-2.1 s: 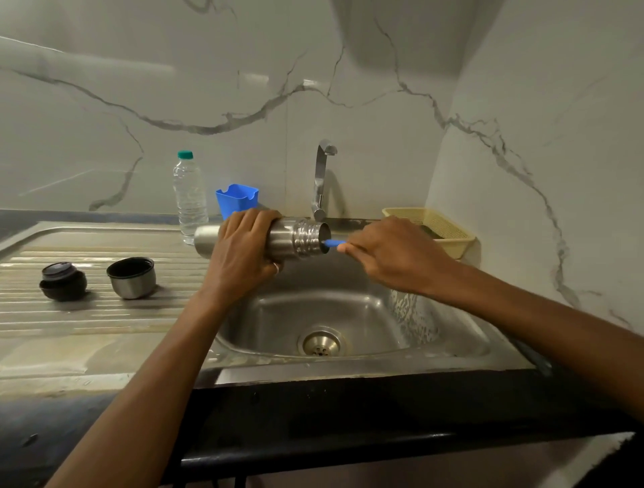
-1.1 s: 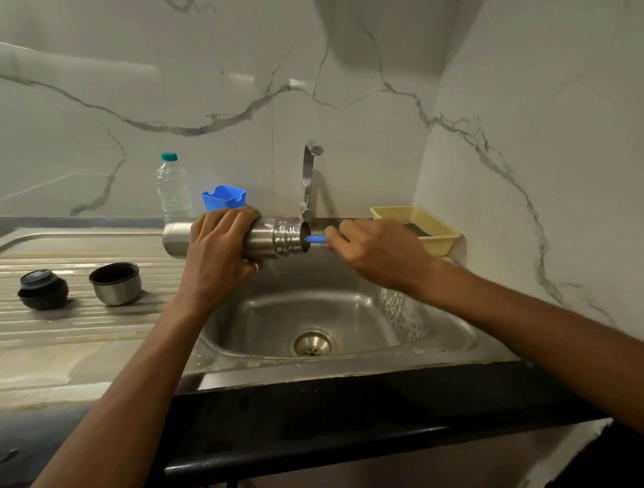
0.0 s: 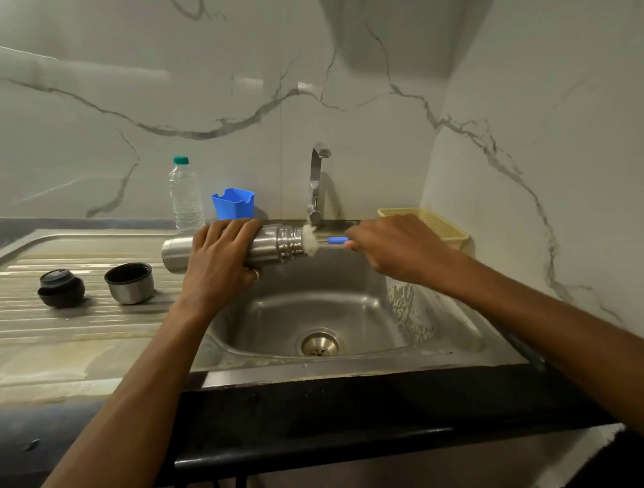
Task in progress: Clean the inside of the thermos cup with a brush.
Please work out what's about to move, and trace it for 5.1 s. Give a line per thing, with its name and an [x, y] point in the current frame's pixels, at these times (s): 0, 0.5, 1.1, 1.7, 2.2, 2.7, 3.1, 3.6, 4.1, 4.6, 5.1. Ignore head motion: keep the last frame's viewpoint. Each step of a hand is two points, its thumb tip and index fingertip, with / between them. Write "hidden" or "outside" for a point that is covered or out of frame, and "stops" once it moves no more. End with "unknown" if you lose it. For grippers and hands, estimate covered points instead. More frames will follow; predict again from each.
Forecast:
stainless steel thermos: [238, 249] [234, 249] [238, 250] [232, 248] [235, 247] [232, 248] [233, 249] [224, 250] [229, 247] [227, 248] [182, 248]
blue and white bottle brush: [316, 240] [322, 247] [323, 244] [317, 260] [315, 257] [318, 256] [321, 247] [352, 252] [364, 247] [368, 250] [373, 241]
left hand: [254, 271]/[258, 227] [249, 275]/[256, 230] [255, 276]/[261, 231] [245, 272]/[256, 230] [246, 272]/[255, 228] [248, 274]/[257, 230] [246, 274]/[256, 230] [236, 276]/[249, 235] [242, 271]/[255, 232] [240, 271]/[253, 233] [207, 271]/[217, 234]
right hand: [352, 245]/[355, 242] [352, 237]/[366, 253] [353, 235]/[370, 245] [345, 244]/[354, 271] [345, 241]/[355, 273] [346, 251]/[363, 277] [357, 244]/[377, 250] [391, 251]/[401, 260] [407, 240]/[419, 257] [415, 247]/[420, 258] [416, 240]/[433, 256]

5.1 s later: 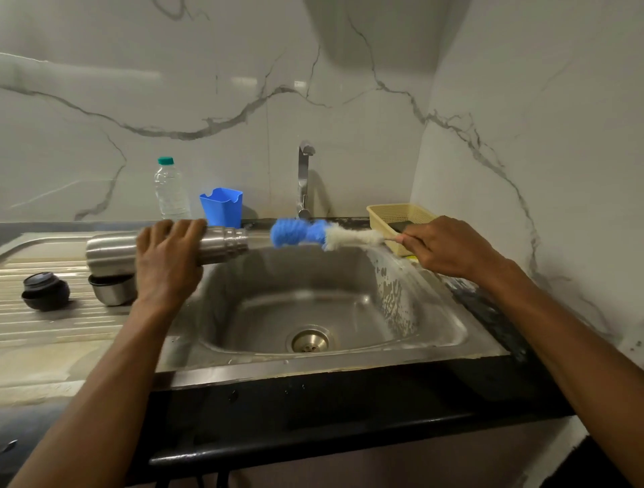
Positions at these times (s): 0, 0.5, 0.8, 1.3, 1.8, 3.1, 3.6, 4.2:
stainless steel thermos: [167, 249] [202, 249] [216, 250] [210, 254] [219, 257] [216, 262] [220, 258] [222, 259]
blue and white bottle brush: [357, 237] [324, 243] [321, 243] [302, 260] [294, 245] [309, 265] [312, 258] [318, 252]
left hand: [193, 271]/[202, 233] [226, 267]/[226, 230] [240, 264]/[238, 230] [235, 259]/[227, 231] [244, 258]/[240, 231] [247, 261]/[218, 238] [256, 260]/[231, 249] [259, 266]/[241, 234]
right hand: [400, 235]/[417, 250] [352, 258]/[362, 279] [346, 271]/[346, 271] [323, 305]/[320, 261] [314, 284]/[310, 252] [333, 295]/[325, 281] [338, 285]/[332, 277] [343, 278]/[336, 267]

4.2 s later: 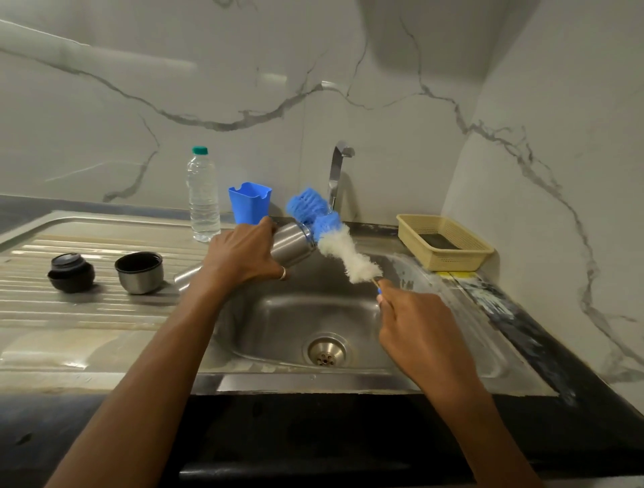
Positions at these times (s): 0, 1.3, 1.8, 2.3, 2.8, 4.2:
stainless steel thermos: [249, 258] [250, 250] [253, 256] [259, 247] [261, 240] [296, 253]
blue and white bottle brush: [353, 261] [347, 268] [348, 267] [349, 251] [339, 267] [360, 258]
left hand: [286, 268]/[269, 233] [283, 261]/[282, 220] [295, 269]/[281, 223] [296, 254]/[272, 224] [295, 247]/[275, 214] [318, 278]/[315, 239]
right hand: [379, 292]/[371, 279] [364, 303]/[360, 283] [365, 304]/[363, 280] [369, 286]/[362, 279] [361, 296]/[341, 302] [375, 284]/[383, 318]

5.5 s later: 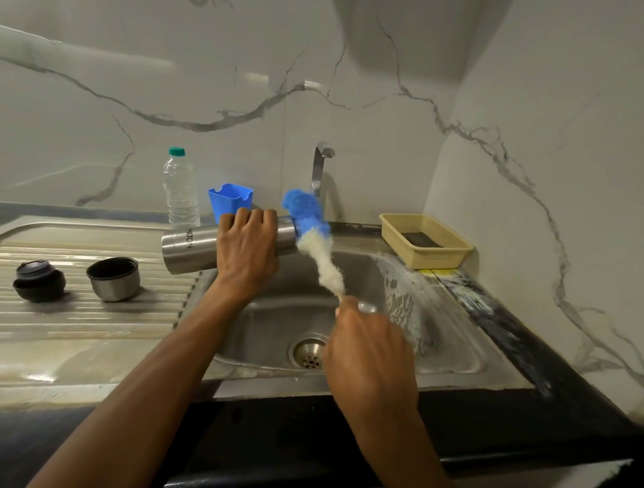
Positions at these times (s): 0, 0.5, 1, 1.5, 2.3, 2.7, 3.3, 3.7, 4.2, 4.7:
stainless steel thermos: [235, 244] [226, 251] [243, 253] [253, 260] [251, 260] [266, 254] [267, 249] [268, 247] [277, 248] [283, 248]
blue and white bottle brush: [326, 269] [324, 277] [319, 256] [312, 238] [321, 250] [330, 252] [328, 278] [332, 275] [343, 274] [354, 266]
left hand: [258, 255]/[263, 231] [259, 253]/[251, 232] [283, 256]/[262, 238] [291, 249]/[270, 245] [289, 246]/[272, 232] [295, 258]/[277, 233] [284, 269]/[277, 237] [287, 268]/[282, 233] [286, 273]/[287, 234] [293, 269]/[296, 225]
right hand: [332, 313]/[338, 294] [335, 319]/[342, 300] [335, 296]/[341, 269] [331, 283]/[337, 245] [333, 293]/[332, 277] [342, 282]/[330, 275] [342, 305]/[328, 308] [350, 302]/[355, 320] [361, 300]/[364, 317] [371, 295]/[374, 306]

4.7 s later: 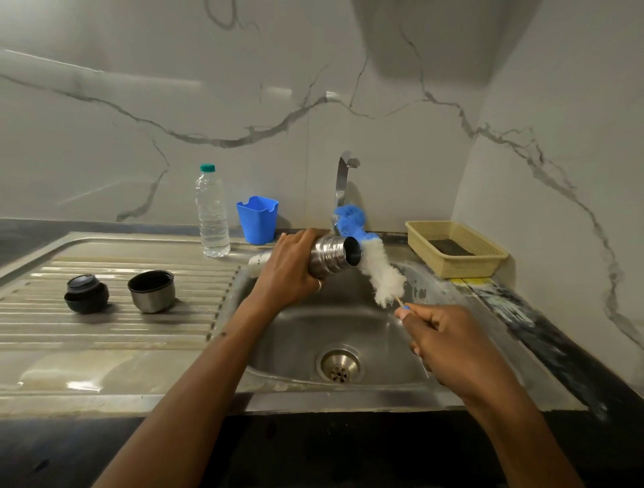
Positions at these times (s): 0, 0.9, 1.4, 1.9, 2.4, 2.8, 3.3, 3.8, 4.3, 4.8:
stainless steel thermos: [310, 260] [272, 258] [270, 261] [265, 266] [275, 254] [285, 253] [279, 257] [279, 261] [284, 263] [289, 262]
blue and white bottle brush: [384, 279] [356, 275] [354, 279] [348, 262] [384, 269] [373, 265] [356, 279] [355, 279] [363, 274] [364, 273]
left hand: [320, 281]/[323, 237] [292, 264]/[298, 244] [288, 272]/[294, 253] [292, 269]/[293, 248] [307, 259]/[289, 230] [321, 258]/[302, 224] [313, 260]/[292, 234] [302, 262]/[295, 241] [301, 269]/[302, 245] [310, 270]/[309, 242]
right hand: [403, 308]/[406, 319] [372, 322]/[380, 283] [370, 323]/[378, 301] [361, 301]/[365, 294] [402, 303]/[402, 285] [387, 309]/[391, 283] [356, 333]/[367, 298] [367, 311]/[361, 329] [377, 299]/[364, 305] [375, 294]/[364, 303]

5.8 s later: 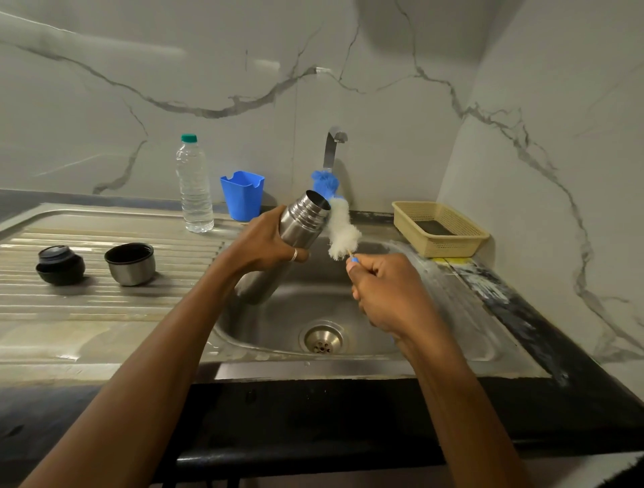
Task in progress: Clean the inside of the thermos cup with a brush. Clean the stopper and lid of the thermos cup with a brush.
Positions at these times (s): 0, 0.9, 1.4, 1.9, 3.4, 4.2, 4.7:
stainless steel thermos: [286, 244] [280, 236] [285, 236] [287, 224] [177, 198] stops
blue and white bottle brush: [343, 235] [341, 250] [345, 247] [354, 250] [320, 265] [312, 272] [309, 278]
left hand: [306, 257]/[298, 228] [305, 245]/[287, 220] [311, 243]/[293, 216] [314, 219]/[285, 202] [205, 179]/[167, 168] [177, 226]/[126, 197] [103, 254]/[67, 246]
right hand: [351, 260]/[347, 279] [348, 278]/[357, 312] [353, 276]/[358, 307] [361, 275]/[346, 283] [334, 296]/[325, 286] [329, 301]/[322, 289] [324, 305]/[321, 294]

